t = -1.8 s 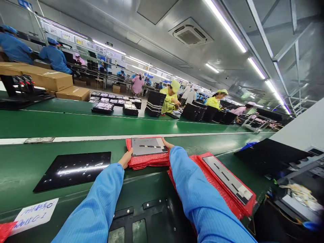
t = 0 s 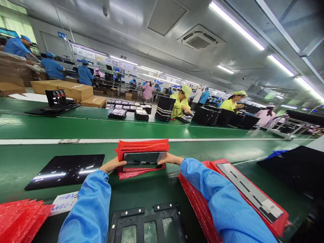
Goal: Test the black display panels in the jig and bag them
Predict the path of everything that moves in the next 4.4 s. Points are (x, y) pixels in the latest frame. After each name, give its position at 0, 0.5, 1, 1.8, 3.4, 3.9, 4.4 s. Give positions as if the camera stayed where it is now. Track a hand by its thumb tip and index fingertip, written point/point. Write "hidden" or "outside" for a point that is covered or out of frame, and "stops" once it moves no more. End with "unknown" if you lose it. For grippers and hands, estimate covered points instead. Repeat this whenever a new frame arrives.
stack of display panels in red bubble bags: (143, 159) (140, 150) (205, 181) (229, 196) stops
left hand: (127, 161)/(129, 153) (128, 154)/(128, 152) (195, 160)/(190, 163) (199, 158)/(192, 153) outside outside outside
right hand: (158, 165)/(155, 158) (157, 149)/(165, 141) (241, 197)/(246, 216) outside unknown

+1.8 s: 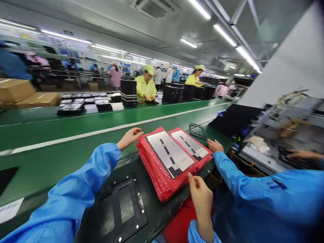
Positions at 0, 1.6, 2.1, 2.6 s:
left hand: (144, 133)/(142, 131) outside outside outside/(57, 238)

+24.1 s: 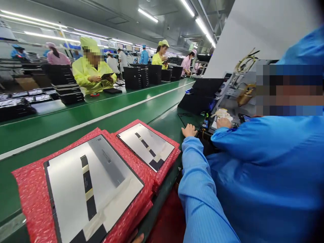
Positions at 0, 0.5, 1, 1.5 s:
thin black plastic tablet frame: (189, 121) (184, 115) (170, 98) hidden

